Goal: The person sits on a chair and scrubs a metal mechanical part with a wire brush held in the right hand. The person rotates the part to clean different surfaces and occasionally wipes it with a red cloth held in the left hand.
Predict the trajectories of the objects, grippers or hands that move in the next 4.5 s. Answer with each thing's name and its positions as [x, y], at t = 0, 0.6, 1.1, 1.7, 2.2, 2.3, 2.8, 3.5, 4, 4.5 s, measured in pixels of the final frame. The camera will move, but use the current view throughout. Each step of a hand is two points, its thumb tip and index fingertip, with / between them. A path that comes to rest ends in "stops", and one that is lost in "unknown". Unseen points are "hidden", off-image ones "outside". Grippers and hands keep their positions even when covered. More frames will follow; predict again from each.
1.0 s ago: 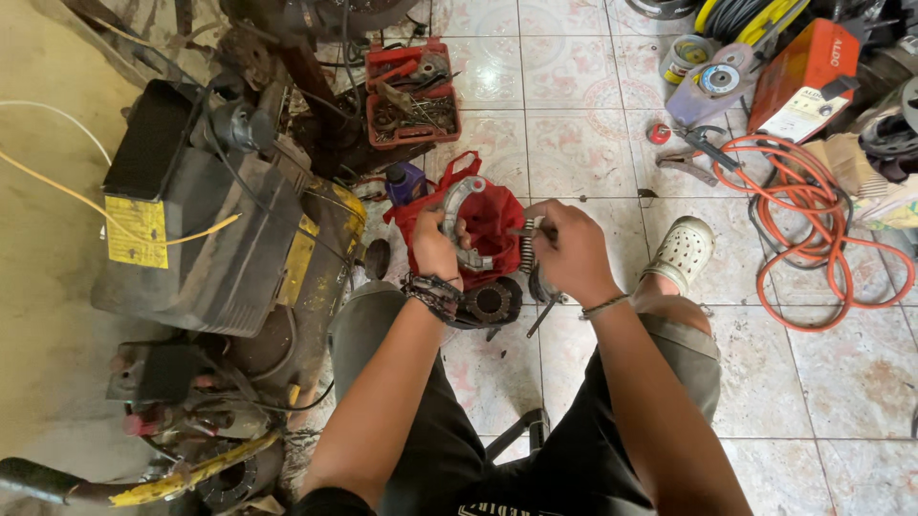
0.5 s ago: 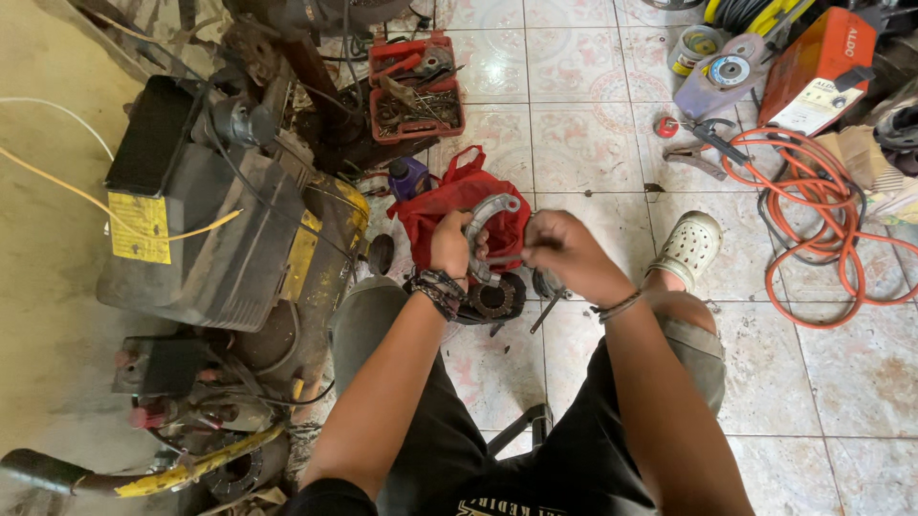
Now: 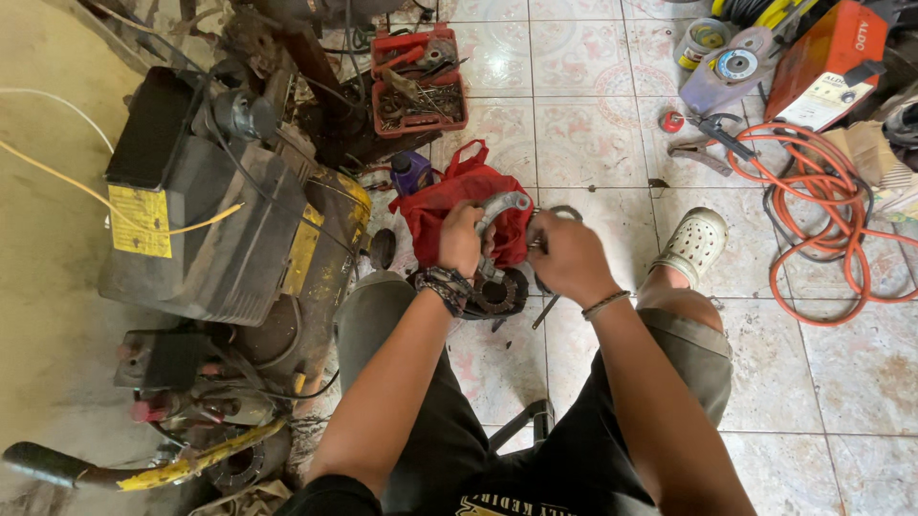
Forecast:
curved metal brake shoe: [488, 221] [481, 215] [413, 200] [439, 206] [445, 206] [448, 208] [437, 207] [429, 207] [443, 212] [453, 219]
small wire brush: [534, 244] [520, 232] [500, 247] [504, 268] [510, 239] [513, 224] [500, 274] [502, 224] [503, 235] [516, 239]
left hand: [479, 209]/[492, 226] [472, 210]/[480, 213] [401, 200]/[406, 195] [432, 208]/[433, 206] [438, 205]/[440, 200] [442, 207]/[445, 206] [432, 210]/[434, 207] [406, 200]/[432, 188] [421, 201]/[453, 214] [429, 198]/[450, 189]
right hand: [532, 254]/[531, 237] [542, 229]/[537, 220] [505, 254]/[501, 251] [510, 271]/[512, 276] [512, 249]/[505, 245] [517, 231]/[506, 228] [506, 270]/[501, 274] [519, 232]/[510, 221] [514, 240]/[508, 236] [524, 236]/[509, 237]

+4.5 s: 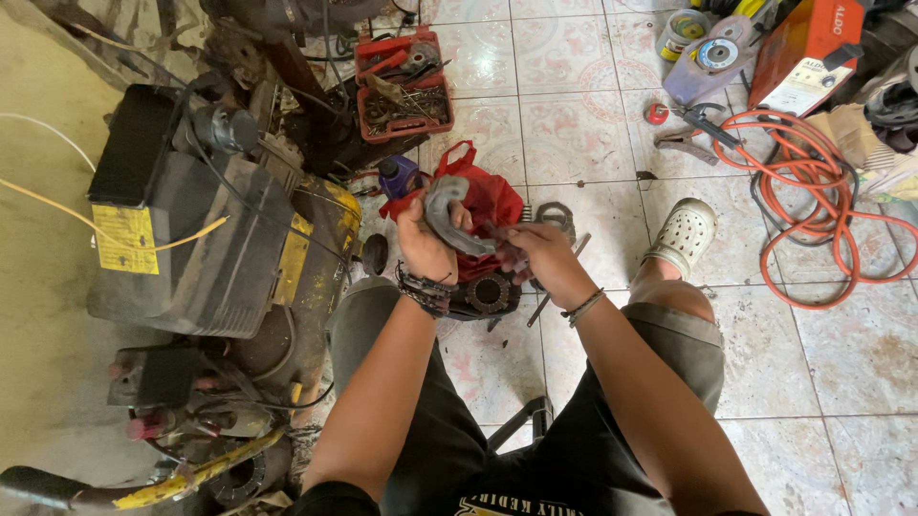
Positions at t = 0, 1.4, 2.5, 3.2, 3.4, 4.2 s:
curved metal brake shoe: [440, 221] [466, 197] [482, 201] [477, 197] [475, 197] [500, 208]
small wire brush: [503, 238] [516, 217] [530, 186] [528, 196] [512, 247] [556, 178]
left hand: [415, 201]/[436, 191] [454, 206]/[465, 202] [472, 207]/[491, 214] [464, 206]/[482, 210] [464, 203]/[484, 206] [502, 218]/[495, 208]
right hand: [510, 234]/[497, 236] [528, 228]/[521, 220] [550, 204]/[535, 177] [544, 211]/[525, 190] [523, 242]/[511, 241] [576, 193]/[562, 166]

